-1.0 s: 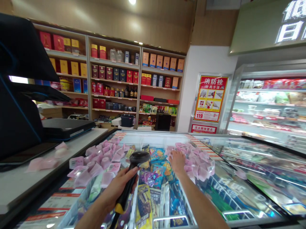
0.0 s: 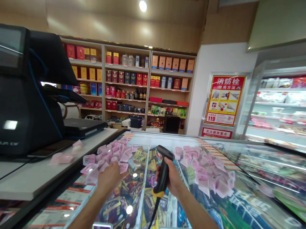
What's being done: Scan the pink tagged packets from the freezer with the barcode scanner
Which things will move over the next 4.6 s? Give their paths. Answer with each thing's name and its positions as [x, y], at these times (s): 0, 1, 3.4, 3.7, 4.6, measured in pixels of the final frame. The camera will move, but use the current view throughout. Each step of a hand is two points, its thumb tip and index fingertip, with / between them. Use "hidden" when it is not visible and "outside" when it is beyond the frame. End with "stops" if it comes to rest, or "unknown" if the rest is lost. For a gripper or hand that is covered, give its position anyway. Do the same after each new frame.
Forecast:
black and yellow barcode scanner: [164, 169] [170, 175] [244, 186] [191, 182] [174, 189]
pink tagged packet: [123, 168] [143, 159] [165, 157] stops
pink tagged packet: hidden hidden [128, 174] [128, 171] [144, 161]
left hand: [125, 170]/[118, 167] [139, 163]/[141, 157] unknown
right hand: [166, 158]/[160, 162] [167, 161]/[163, 166] [237, 172]/[230, 170] [187, 169]/[182, 169] [170, 173]/[166, 176]

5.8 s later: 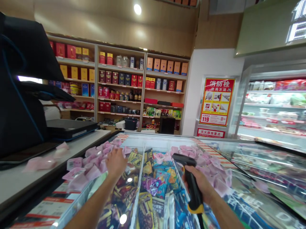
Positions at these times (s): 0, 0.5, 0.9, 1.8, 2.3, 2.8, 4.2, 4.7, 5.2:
black and yellow barcode scanner: [191, 180] [182, 186] [182, 186] [168, 185] [190, 174] [194, 176] [175, 185] [176, 168] [180, 168]
pink tagged packet: hidden [132, 163] [135, 161] [139, 162] [148, 162] [161, 161] hidden hidden hidden
pink tagged packet: hidden [127, 156] [127, 156] [127, 156] [127, 156] [127, 156] [144, 161] [156, 160] hidden
left hand: [126, 158]/[123, 151] [129, 164]/[130, 159] [139, 163]/[134, 162] [137, 167]/[137, 155] [146, 166]/[146, 161] unknown
right hand: [186, 166]/[183, 170] [178, 171]/[174, 176] [178, 171]/[173, 177] [162, 170]/[159, 176] [186, 161]/[183, 166] [189, 163]/[188, 168] [170, 171]/[167, 176] [172, 154]/[170, 159] [176, 155]/[174, 160]

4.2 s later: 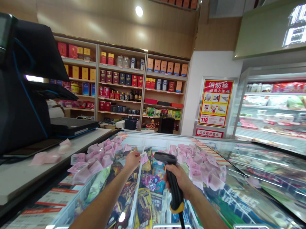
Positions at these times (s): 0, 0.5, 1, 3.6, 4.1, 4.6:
black and yellow barcode scanner: [172, 178] [173, 163] [177, 163] [166, 165] [148, 170] [146, 177]
pink tagged packet: [144, 158] [155, 157] hidden hidden hidden hidden
left hand: [141, 155]/[139, 153] [153, 156]/[151, 155] [155, 153]/[152, 150] [131, 153]/[130, 152] [106, 161]/[109, 158] [118, 145]/[119, 146]
right hand: [167, 165]/[165, 170] [170, 150]/[168, 155] [173, 151]/[171, 156] [163, 153]/[161, 158] [145, 159]/[144, 165] [141, 164]/[140, 174]

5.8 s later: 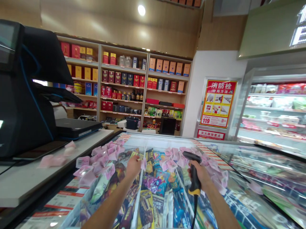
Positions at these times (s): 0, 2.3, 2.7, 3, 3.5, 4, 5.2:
black and yellow barcode scanner: [194, 172] [182, 171] [188, 170] [189, 171] [169, 174] [167, 177] [163, 176]
pink tagged packet: hidden [148, 162] [156, 163] [161, 163] hidden hidden hidden
pink tagged packet: hidden hidden hidden hidden hidden [122, 172] [130, 161]
right hand: [190, 161]/[190, 165] [178, 160]/[177, 165] [185, 160]/[185, 164] [185, 160]/[185, 164] [166, 163]/[165, 167] [164, 164]/[163, 169] [160, 163]/[158, 170]

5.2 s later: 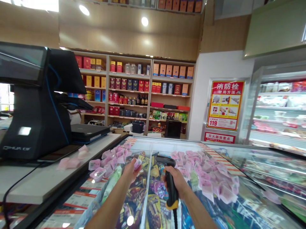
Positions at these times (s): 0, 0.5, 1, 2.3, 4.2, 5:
black and yellow barcode scanner: [170, 180] [193, 172] [189, 174] [163, 182] [162, 184] [178, 174]
pink tagged packet: [138, 164] [148, 167] [159, 170] hidden hidden hidden
pink tagged packet: hidden hidden hidden [135, 162] [129, 162] [154, 166]
right hand: [167, 167]/[165, 173] [189, 161]/[188, 165] [186, 163]/[185, 168] [160, 168]/[157, 175] [158, 171]/[156, 178] [175, 162]/[174, 167]

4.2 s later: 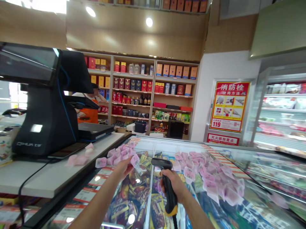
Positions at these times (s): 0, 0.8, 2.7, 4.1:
black and yellow barcode scanner: [167, 183] [183, 173] [162, 185] [191, 168]
pink tagged packet: [135, 160] [159, 165] hidden hidden
pink tagged packet: hidden hidden [132, 170] [165, 165]
right hand: [164, 170]/[161, 176] [180, 162]/[179, 167] [158, 172]/[156, 176] [188, 158]/[186, 162]

